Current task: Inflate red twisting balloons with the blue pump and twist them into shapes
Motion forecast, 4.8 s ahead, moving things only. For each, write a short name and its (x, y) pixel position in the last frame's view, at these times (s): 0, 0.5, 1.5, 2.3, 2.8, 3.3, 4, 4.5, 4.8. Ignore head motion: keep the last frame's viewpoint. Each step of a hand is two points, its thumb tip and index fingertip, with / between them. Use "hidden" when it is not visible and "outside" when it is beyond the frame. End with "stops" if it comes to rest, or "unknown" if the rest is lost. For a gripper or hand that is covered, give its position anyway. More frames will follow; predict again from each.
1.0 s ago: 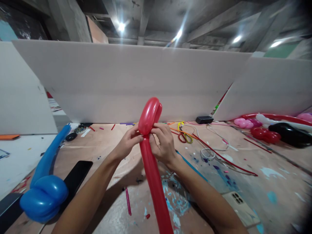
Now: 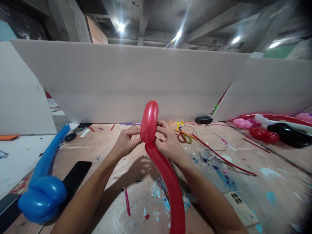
red twisting balloon: (158, 159) (158, 159) (153, 154) (162, 154) (162, 153) (153, 138) (138, 141) (137, 144) (139, 146)
left hand: (148, 137)/(152, 131) (147, 138)/(147, 136) (140, 133)/(141, 132) (145, 136)/(148, 135) (145, 131)/(147, 131) (158, 141)/(160, 135) (130, 122)/(130, 121) (118, 116)/(125, 118) (125, 121)/(126, 123)
right hand: (154, 135)/(145, 134) (150, 137)/(150, 133) (160, 173)/(161, 158) (160, 119)/(150, 137) (156, 122)/(151, 131) (157, 125)/(155, 118) (141, 138)/(137, 146) (139, 136)/(133, 150) (137, 138)/(137, 152)

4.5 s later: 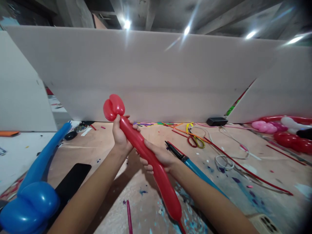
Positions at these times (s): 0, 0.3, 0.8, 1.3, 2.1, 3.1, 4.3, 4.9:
red twisting balloon: (143, 149) (145, 152) (146, 154) (146, 154) (146, 158) (144, 148) (144, 160) (148, 156)
left hand: (121, 114)/(128, 117) (128, 120)/(130, 122) (131, 123)/(132, 128) (132, 124)/(132, 130) (136, 125)/(133, 133) (123, 112)/(132, 116) (134, 119)/(135, 133) (130, 116)/(134, 121)
right hand: (145, 139)/(137, 155) (143, 141)/(143, 158) (141, 141)/(141, 156) (141, 143)/(139, 156) (139, 145)/(140, 155) (147, 137)/(139, 152) (140, 140)/(139, 156) (146, 135)/(139, 156)

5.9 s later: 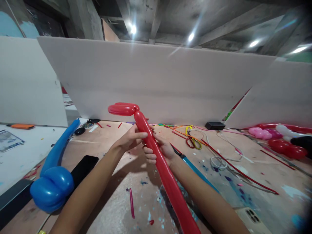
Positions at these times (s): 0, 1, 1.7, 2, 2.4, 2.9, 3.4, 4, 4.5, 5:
red twisting balloon: (154, 148) (140, 121) (148, 133) (156, 131) (165, 128) (164, 133) (160, 141) (160, 144) (151, 154) (154, 146)
left hand: (149, 133)/(150, 122) (153, 130)/(146, 131) (123, 109)/(126, 108) (139, 124)/(133, 119) (141, 133)/(145, 132) (142, 133)/(146, 131) (145, 140)/(151, 128) (149, 145)/(162, 129) (143, 151)/(159, 148) (144, 147)/(158, 137)
right hand: (152, 133)/(146, 144) (149, 143)/(150, 140) (155, 140)/(156, 143) (161, 130)/(157, 138) (168, 123)/(161, 125) (167, 127)/(157, 126) (164, 132)/(151, 129) (161, 136)/(160, 146) (158, 146)/(157, 144) (161, 136)/(160, 134)

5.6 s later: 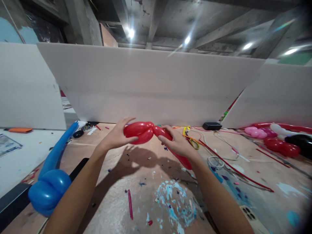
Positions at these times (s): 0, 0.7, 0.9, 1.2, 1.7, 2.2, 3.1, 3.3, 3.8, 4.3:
red twisting balloon: (151, 132) (143, 141) (139, 142) (141, 142) (149, 137) (142, 133) (133, 129) (133, 127) (133, 124) (134, 119)
left hand: (138, 138)/(136, 117) (134, 122)/(138, 122) (126, 118)/(127, 118) (131, 120)/(131, 117) (148, 134)/(150, 131) (147, 131)/(149, 133) (144, 129)/(139, 132) (146, 130)/(141, 134) (143, 131)/(140, 129) (133, 119)/(130, 115)
right hand: (159, 136)/(158, 131) (142, 150)/(142, 149) (140, 150)/(139, 149) (140, 148)/(141, 147) (145, 143)/(145, 142) (149, 144)/(142, 152) (140, 160)/(141, 165) (138, 160)/(141, 162) (148, 147)/(147, 146) (149, 139)/(150, 137)

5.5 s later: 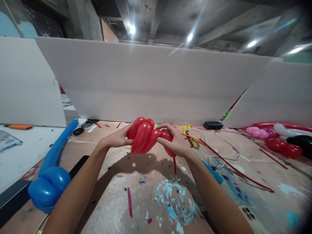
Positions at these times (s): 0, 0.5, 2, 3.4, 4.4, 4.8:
red twisting balloon: (151, 136) (140, 119) (147, 131) (152, 136) (154, 146) (148, 137)
left hand: (135, 145)/(142, 125) (119, 113)/(120, 109) (117, 114)/(120, 109) (139, 146)/(143, 130) (144, 138)/(151, 137) (136, 125)/(135, 125)
right hand: (157, 138)/(156, 129) (162, 128)/(161, 127) (167, 127)/(166, 125) (158, 142)/(161, 134) (164, 131)/(163, 135) (166, 131)/(160, 128)

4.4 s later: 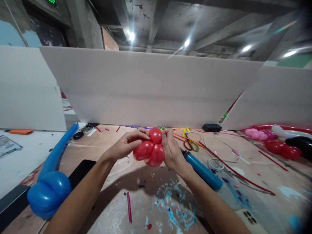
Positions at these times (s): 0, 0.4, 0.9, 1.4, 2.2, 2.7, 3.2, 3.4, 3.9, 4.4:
red twisting balloon: (153, 149) (147, 140) (149, 143) (149, 152) (144, 150) (142, 149) (144, 150) (139, 153) (140, 149) (144, 146)
left hand: (143, 141)/(149, 140) (135, 129)/(134, 129) (141, 134)/(143, 129) (146, 146)/(144, 142) (141, 149)/(141, 145) (142, 151)/(138, 142) (141, 149)/(140, 144) (138, 151)/(138, 146) (137, 149)/(143, 146) (133, 154)/(141, 141)
right hand: (163, 134)/(161, 138) (164, 134)/(158, 132) (157, 138)/(150, 141) (151, 141)/(149, 148) (150, 151)/(150, 145) (149, 153)/(148, 145) (149, 150)/(148, 148) (146, 154)/(147, 151) (148, 148)/(147, 151) (150, 149)/(149, 146)

